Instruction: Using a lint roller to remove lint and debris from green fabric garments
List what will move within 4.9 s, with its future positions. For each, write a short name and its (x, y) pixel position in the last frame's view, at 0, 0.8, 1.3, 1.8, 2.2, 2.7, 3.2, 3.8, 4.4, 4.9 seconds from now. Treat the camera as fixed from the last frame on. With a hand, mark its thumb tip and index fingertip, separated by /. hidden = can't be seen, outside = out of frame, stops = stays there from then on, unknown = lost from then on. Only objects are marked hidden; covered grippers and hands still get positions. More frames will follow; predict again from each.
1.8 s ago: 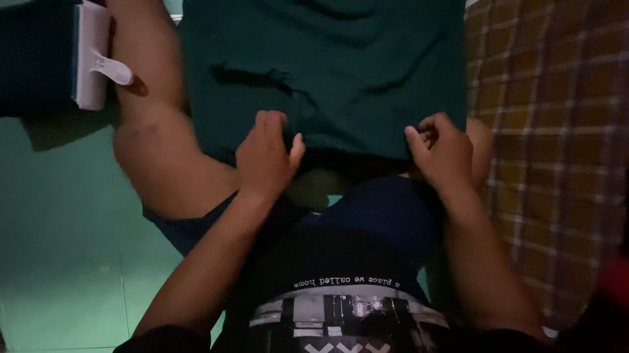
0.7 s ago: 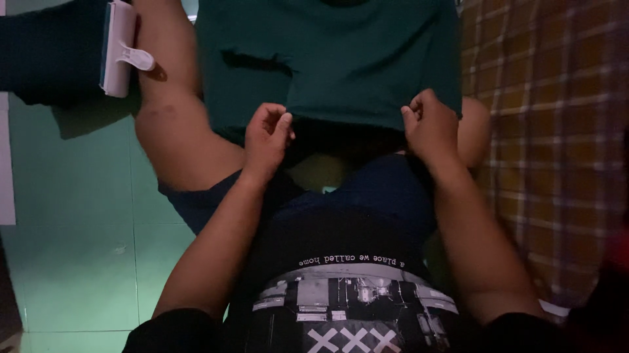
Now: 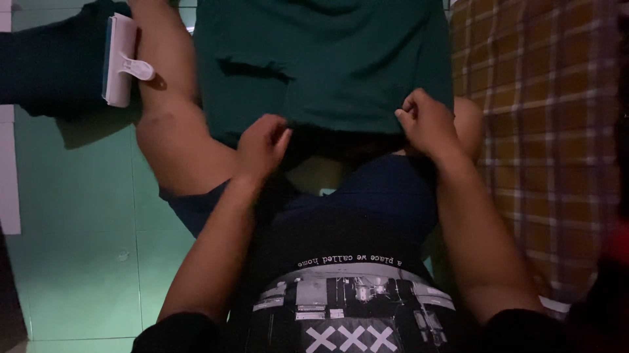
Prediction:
white lint roller: (122, 62) (122, 62) (122, 62) (122, 62) (122, 62) (122, 62) (122, 62) (122, 62) (123, 60) (192, 0)
folded green garment: (324, 59) (321, 61) (321, 59) (315, 49) (323, 55) stops
left hand: (290, 133)/(286, 125) (297, 131)/(288, 127) (241, 22)/(212, 20) (234, 27)/(221, 38) outside outside (247, 72)/(243, 30) (199, 80)/(199, 67) (160, 81)/(148, 65) (172, 53)/(173, 36)
right hand: (399, 113)/(407, 108) (415, 113)/(420, 110) outside outside outside (303, 4)/outside (320, 39)/outside (330, 105)/(313, 78) (332, 105)/(326, 95) (330, 94)/(326, 85)

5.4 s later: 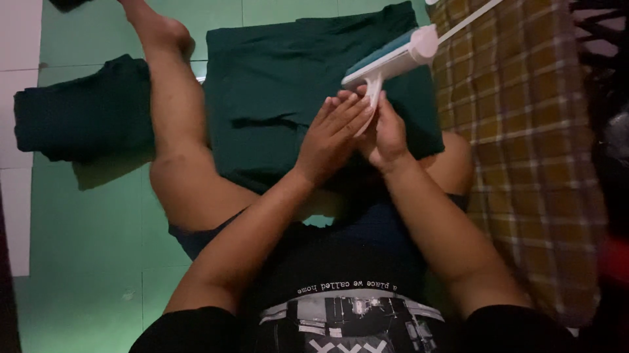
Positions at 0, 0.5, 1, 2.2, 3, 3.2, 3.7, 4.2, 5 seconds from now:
white lint roller: (389, 61) (384, 37) (336, 60) (384, 73) (388, 90) (429, 83) (319, 120) (321, 122) (409, 117)
left hand: (367, 132)/(373, 110) (297, 82)/(291, 60) (269, 56)/(257, 34) (298, 67)/(284, 41) (296, 88)/(282, 60) (295, 88)/(280, 60) (296, 122)/(295, 91) (304, 152)/(302, 114) (300, 151)/(302, 119)
right hand: (378, 92)/(353, 87) (387, 65)/(386, 64) (374, 47)/(372, 47) (415, 54)/(417, 52) (420, 75)/(424, 74) (459, 72)/(462, 70) (340, 111)/(342, 109) (341, 113)/(344, 110) (438, 108)/(443, 107)

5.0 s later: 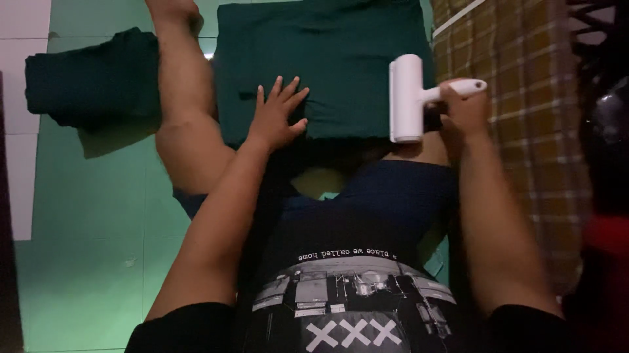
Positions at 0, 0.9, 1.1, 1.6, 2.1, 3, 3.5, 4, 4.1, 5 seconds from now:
white lint roller: (410, 98) (416, 75) (384, 51) (420, 25) (360, 66) (367, 44) (274, 52) (339, 27) (288, 29) (308, 24)
left hand: (305, 123)/(308, 92) (305, 120)/(306, 90) (312, 99)/(304, 80) (312, 79)/(292, 48) (311, 81)/(290, 51) (248, 69)/(239, 49) (243, 60)/(239, 40) (240, 61)/(236, 41) stops
right hand: (438, 88)/(443, 88) (439, 59)/(453, 57) (417, 37)/(422, 37) outside/(450, 1) (385, 50)/(389, 50) (388, 32)/(396, 36) (294, 30)/(298, 36) (352, 6)/(360, 15) (311, 8)/(315, 16) (326, 8)/(330, 13)

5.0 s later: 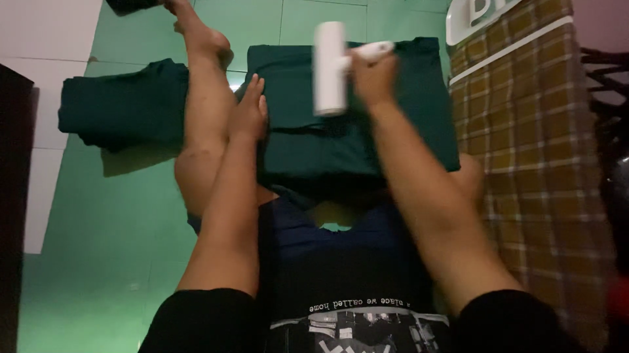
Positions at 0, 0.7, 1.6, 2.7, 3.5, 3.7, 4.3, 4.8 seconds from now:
white lint roller: (333, 68) (421, 88) (456, 79) (355, 132) (368, 137) (384, 140) (400, 108) (458, 119)
right hand: (351, 54)/(354, 60) (445, 66)/(455, 68) (488, 61)/(495, 64) (391, 118)/(396, 116) (398, 127)/(400, 126) (412, 134)/(414, 131) (439, 104)/(444, 107) (490, 104)/(499, 109)

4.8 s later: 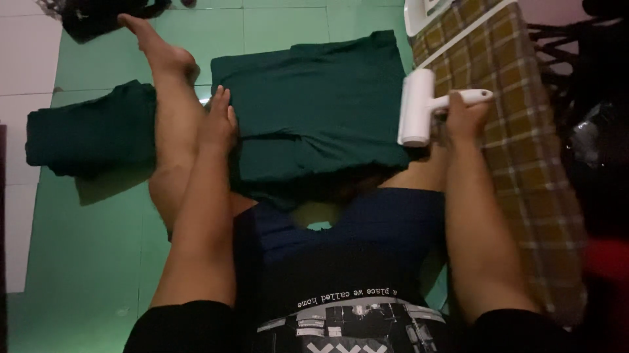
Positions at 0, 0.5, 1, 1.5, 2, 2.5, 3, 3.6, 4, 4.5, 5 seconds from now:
white lint roller: (420, 107) (342, 78) (369, 56) (372, 65) (378, 97) (391, 95) (379, 99) (335, 80) (362, 73) (331, 86) (351, 80)
left hand: (228, 104)/(226, 87) (307, 176)/(322, 154) (304, 172)/(319, 153) (308, 169)/(306, 150) (251, 103)/(235, 97) (361, 68)/(355, 57) (325, 136)/(323, 107) (313, 114)/(308, 87) (310, 111)/(305, 84) (308, 98)/(307, 61) (313, 96)/(314, 52)
right hand: (446, 89)/(456, 93) (369, 56)/(372, 63) (404, 40)/(411, 46) (416, 53)/(414, 60) (418, 84)/(413, 91) (430, 93)/(415, 94) (423, 91)/(413, 95) (363, 59)/(365, 67) (396, 53)/(401, 61) (357, 70)/(360, 79) (389, 63)/(391, 68)

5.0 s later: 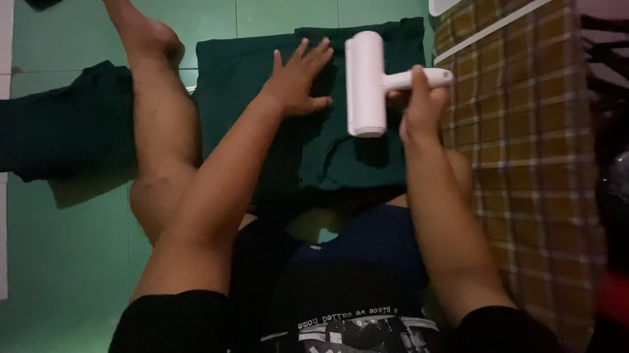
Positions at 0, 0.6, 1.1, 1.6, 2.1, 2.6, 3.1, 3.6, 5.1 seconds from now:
white lint roller: (370, 83) (372, 92) (393, 90) (390, 98) (404, 99) (387, 88) (378, 77) (440, 77) (492, 56)
left hand: (325, 102)/(328, 48) (322, 125)/(324, 56) (321, 127)/(322, 56) (321, 127)/(322, 55) (321, 127)/(323, 56) (321, 127)/(322, 56) (319, 127)/(321, 57) (321, 126)/(323, 56) (318, 124)/(317, 67)
right hand: (418, 68)/(419, 72) (413, 72)/(418, 74) (431, 73)/(439, 75) (416, 76)/(427, 78) (435, 74)/(442, 77) (425, 69)/(431, 73) (428, 63)/(430, 67) (480, 59)/(484, 65) (510, 69)/(531, 63)

